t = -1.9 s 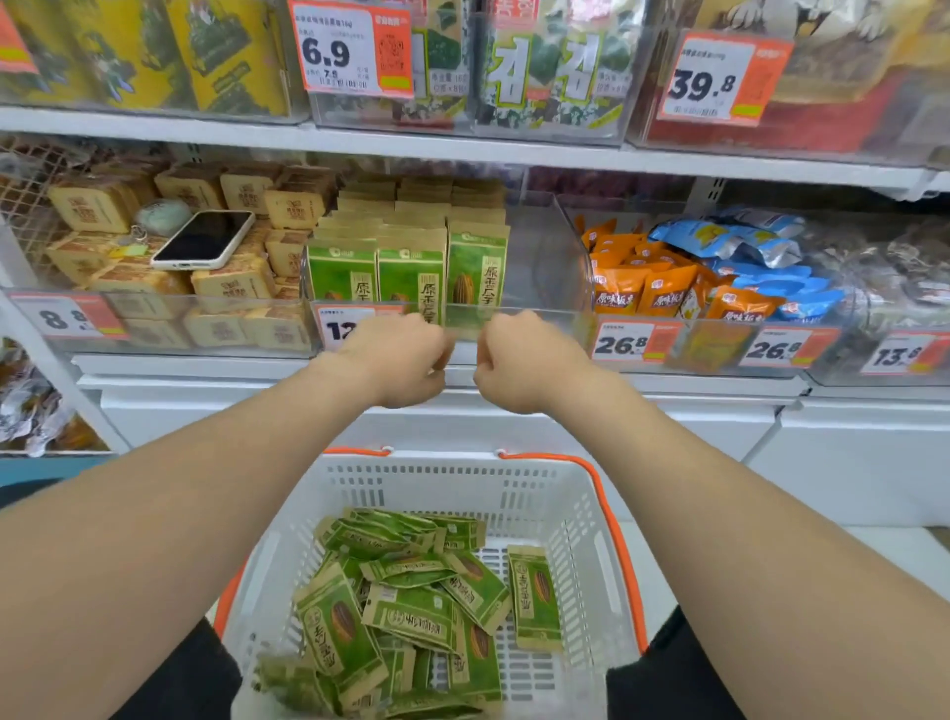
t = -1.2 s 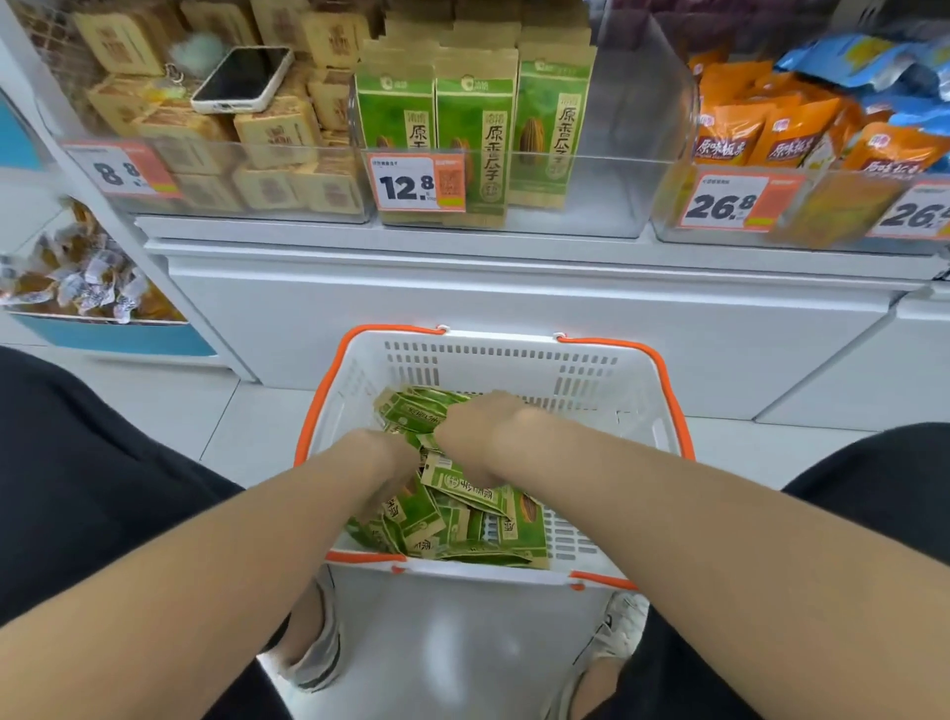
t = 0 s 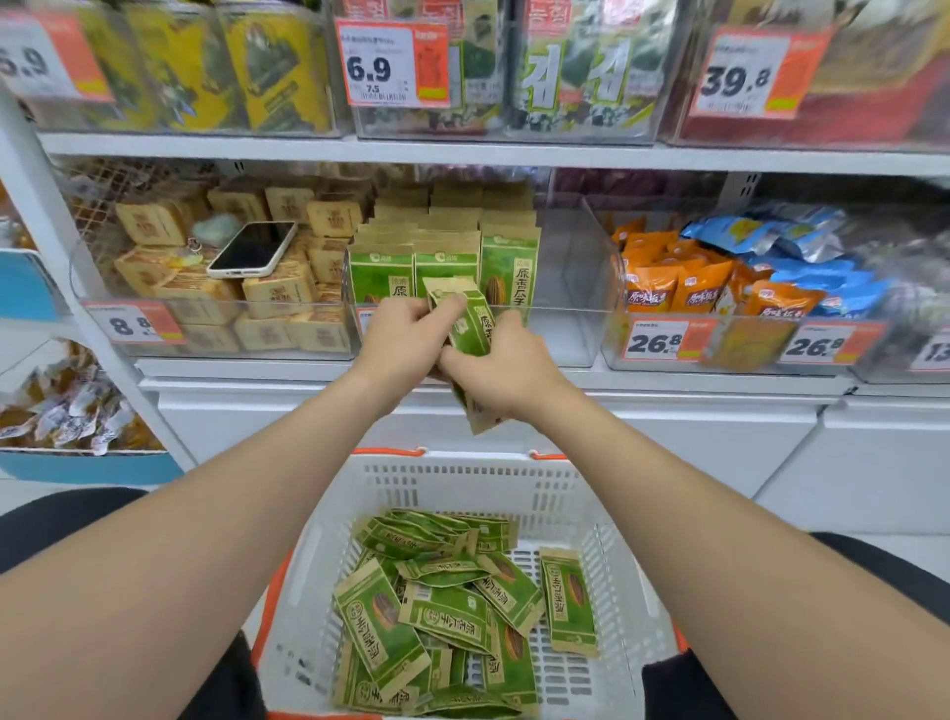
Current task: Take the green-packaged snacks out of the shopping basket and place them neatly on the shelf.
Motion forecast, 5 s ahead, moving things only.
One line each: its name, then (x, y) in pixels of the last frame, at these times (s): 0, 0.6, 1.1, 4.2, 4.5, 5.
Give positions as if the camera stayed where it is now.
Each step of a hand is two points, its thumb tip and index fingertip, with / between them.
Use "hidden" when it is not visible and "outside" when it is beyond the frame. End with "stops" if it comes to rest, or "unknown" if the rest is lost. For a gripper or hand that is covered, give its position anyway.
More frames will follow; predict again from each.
green sunflower seed packet: (469, 344) (503, 262) (515, 256) (507, 290) (507, 290) hidden
green sunflower seed packet: hidden hidden hidden (432, 494) (440, 460) (473, 316)
left hand: (460, 302)/(443, 338) (479, 255)/(488, 279) (535, 254)/(502, 250) (407, 470)/(408, 471) (421, 407)/(415, 425) (425, 232)/(437, 281)
right hand: (436, 348)/(485, 340) (526, 253)/(491, 268) (533, 228)/(521, 255) (461, 454)/(472, 459) (487, 459)/(472, 416) (484, 297)/(485, 286)

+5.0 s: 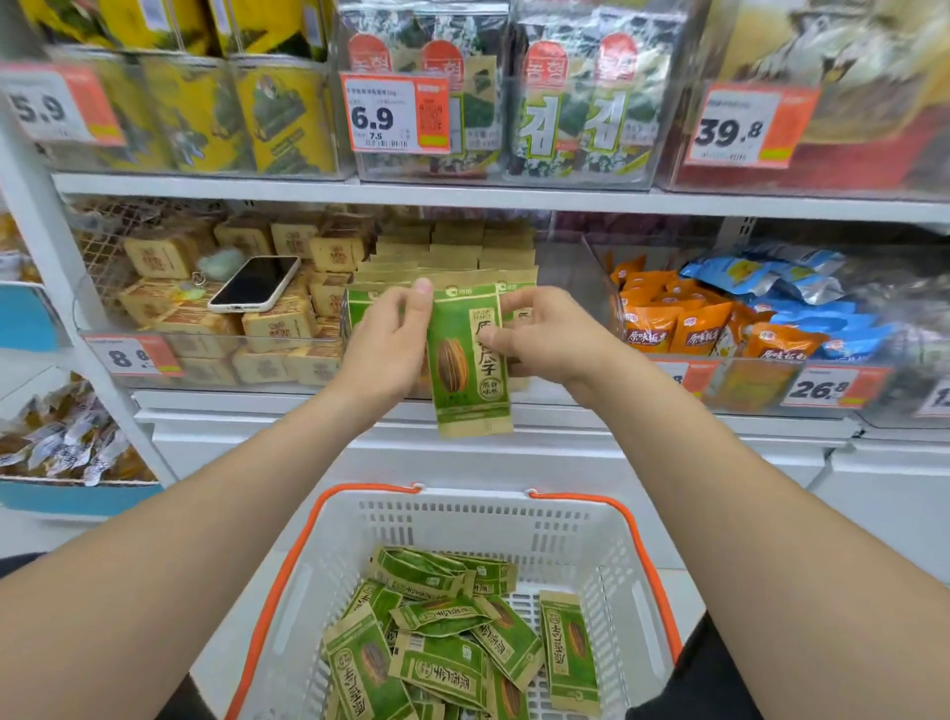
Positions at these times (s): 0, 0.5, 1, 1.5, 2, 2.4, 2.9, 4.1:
green sunflower seed packet: (469, 356) (512, 273) (515, 338) (505, 331) (504, 336) (504, 330) (506, 331) (500, 341)
left hand: (422, 274)/(435, 320) (456, 247)/(451, 279) (471, 319)/(458, 288) (456, 328)/(463, 274) (447, 337)/(460, 276) (446, 332)/(460, 275) (448, 327)/(455, 293) (374, 631)/(366, 632)
right hand: (481, 338)/(482, 327) (519, 256)/(531, 227) (514, 327)/(537, 294) (495, 325)/(541, 289) (492, 336)/(521, 320) (479, 345)/(518, 317) (511, 323)/(538, 324) (450, 562)/(445, 568)

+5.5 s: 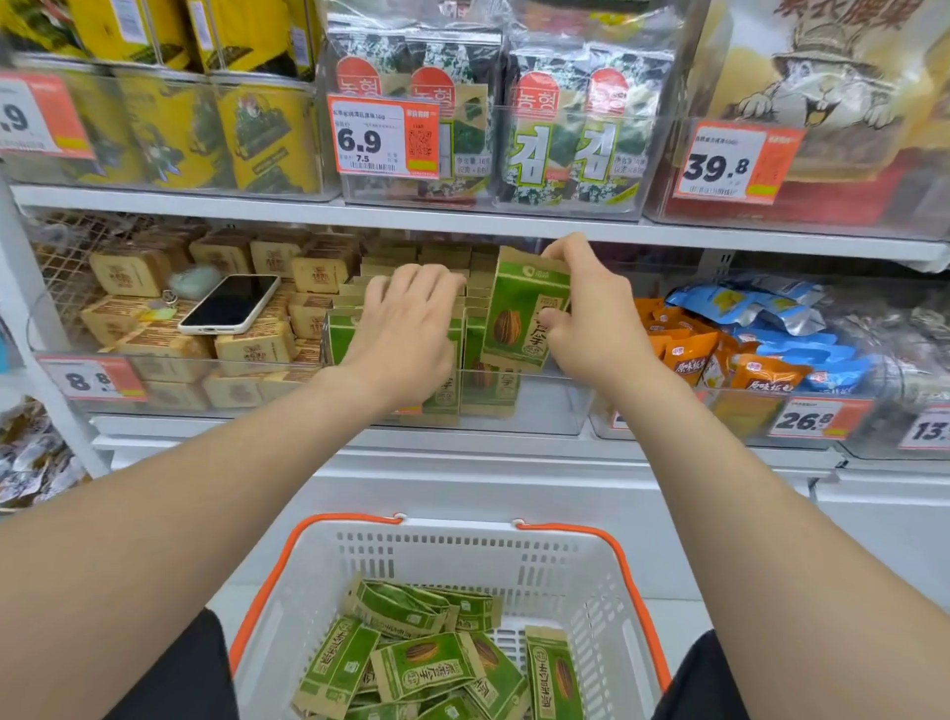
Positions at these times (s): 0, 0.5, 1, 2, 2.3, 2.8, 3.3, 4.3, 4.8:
green sunflower seed packet: (524, 310) (491, 363) (496, 359) (494, 370) stops
green sunflower seed packet: (421, 712) (421, 712) (421, 712) (421, 712) (421, 712) outside (453, 645) (555, 320) (600, 307)
left hand: (432, 336)/(454, 287) (456, 333)/(448, 315) (472, 365)/(477, 298) (408, 580)/(420, 573) (412, 576)/(418, 583) (435, 571)/(443, 576) (417, 567)/(453, 553) (518, 289)/(503, 283) (577, 299)/(572, 296)
right hand: (549, 318)/(545, 274) (496, 358)/(535, 317) (508, 362)/(536, 352) (485, 673)/(467, 669) (474, 665)/(458, 656) outside/(435, 711) (459, 633)/(432, 616) (560, 290)/(569, 297) (589, 313)/(599, 257)

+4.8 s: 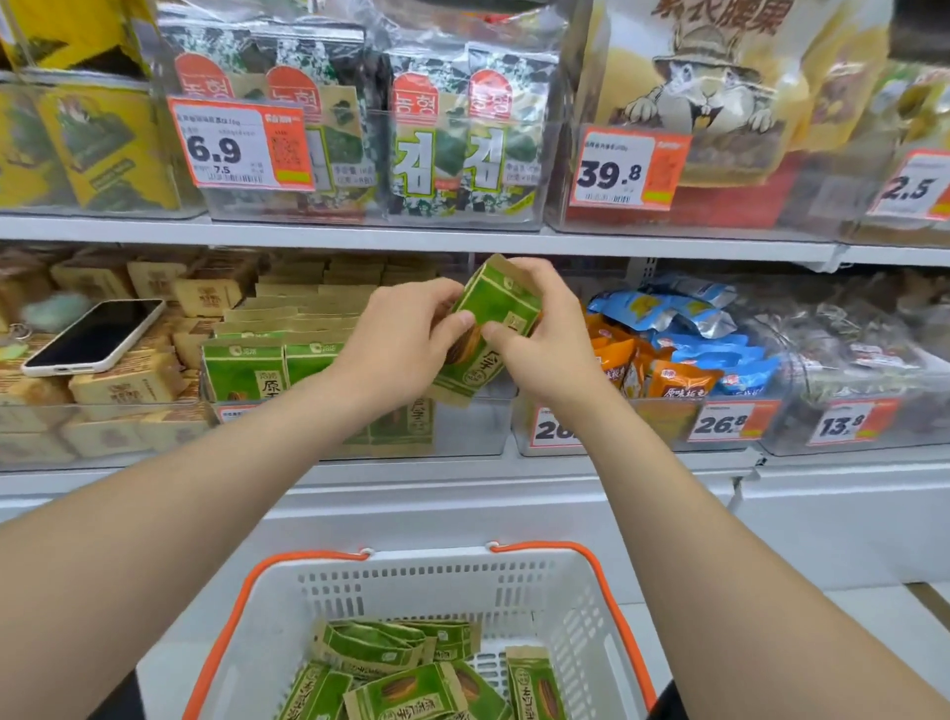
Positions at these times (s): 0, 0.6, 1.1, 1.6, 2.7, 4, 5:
green sunflower seed packet: (484, 330) (462, 334) (458, 321) hidden (463, 295) stops
left hand: (474, 316)/(472, 313) (446, 380)/(406, 316) (451, 381)/(412, 309) (448, 379)/(416, 301) (449, 368)/(425, 317) (360, 671)/(383, 647) (435, 566)/(440, 553)
right hand: (491, 330)/(496, 270) (468, 334)/(459, 298) (483, 299)/(470, 271) (481, 271)/(481, 255) (464, 349)/(462, 331) (473, 622)/(468, 621) (462, 633)/(444, 554)

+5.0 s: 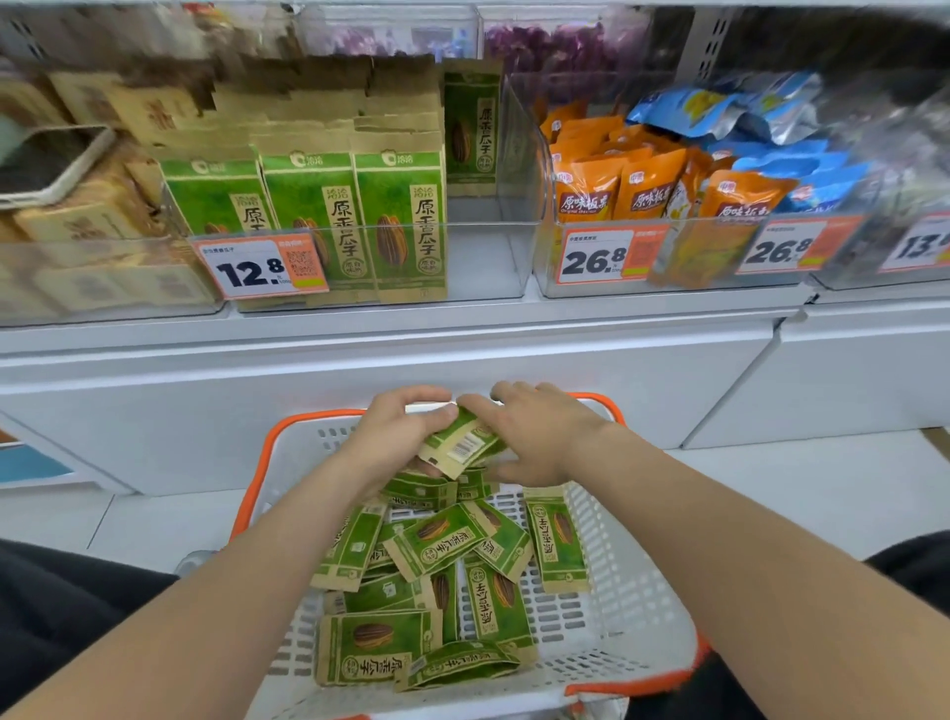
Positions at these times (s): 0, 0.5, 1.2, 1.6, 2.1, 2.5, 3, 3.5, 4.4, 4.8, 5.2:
green sunflower seed packet: (457, 442) (468, 384) (484, 319) (493, 240) (516, 116) (495, 151) (472, 127) stops
left hand: (456, 410)/(460, 399) (421, 326)/(460, 350) (431, 278)/(447, 290) (439, 210)/(447, 214) (478, 126)/(467, 99) (471, 187)/(407, 123) (460, 187)/(406, 123) (461, 187)/(407, 127) (404, 235)/(422, 222) (416, 451)/(416, 448) (427, 566)/(426, 528)
right hand: (486, 468)/(464, 400) (476, 334)/(465, 380) (504, 272)/(538, 273) (577, 144)/(539, 214) (516, 84)/(535, 74) (489, 128)/(490, 86) (506, 120)/(493, 81) (492, 134)/(491, 126) (478, 198)/(478, 183) (498, 411)/(495, 413) (487, 483)/(487, 483)

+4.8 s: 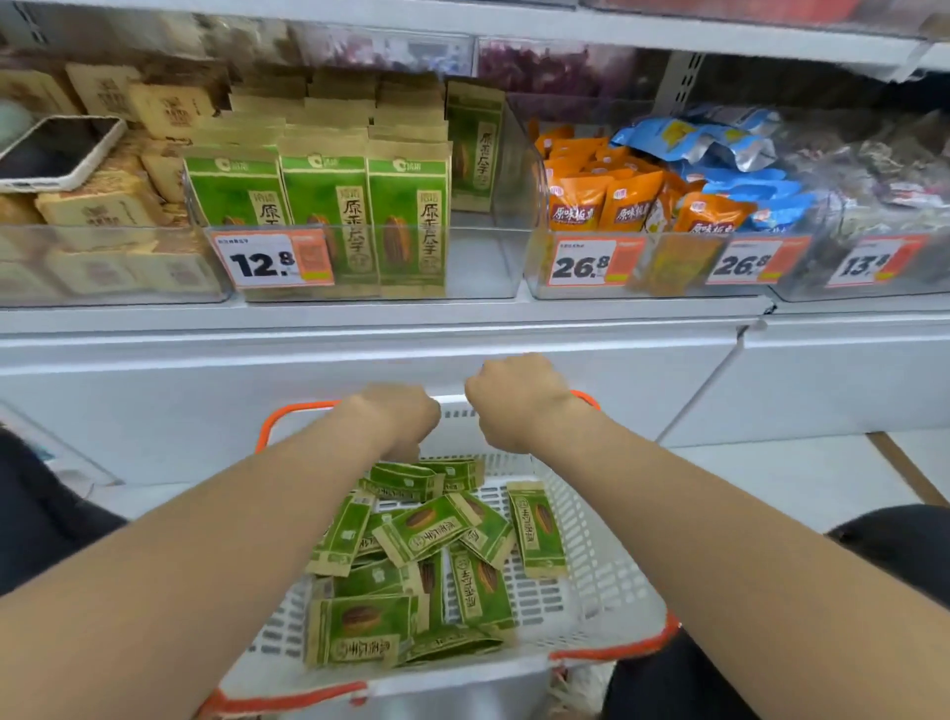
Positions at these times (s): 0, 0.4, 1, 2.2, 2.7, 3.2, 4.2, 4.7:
green sunflower seed packet: (426, 527) (426, 527) (440, 548) (471, 275) (502, 80) (471, 130) (465, 94) (465, 94)
left hand: (411, 440)/(410, 437) (415, 552)/(414, 517) (415, 585)/(432, 516) (422, 227)/(425, 283) (440, 188)/(422, 131) (469, 190)/(412, 144) (472, 194)/(417, 142) (452, 227)/(430, 205)
right hand: (491, 402)/(488, 403) (476, 472)/(476, 472) (500, 494)/(494, 493) (463, 256)/(481, 225) (498, 111)/(526, 61) (503, 153)/(498, 119) (483, 203)/(470, 175) (503, 189)/(496, 177)

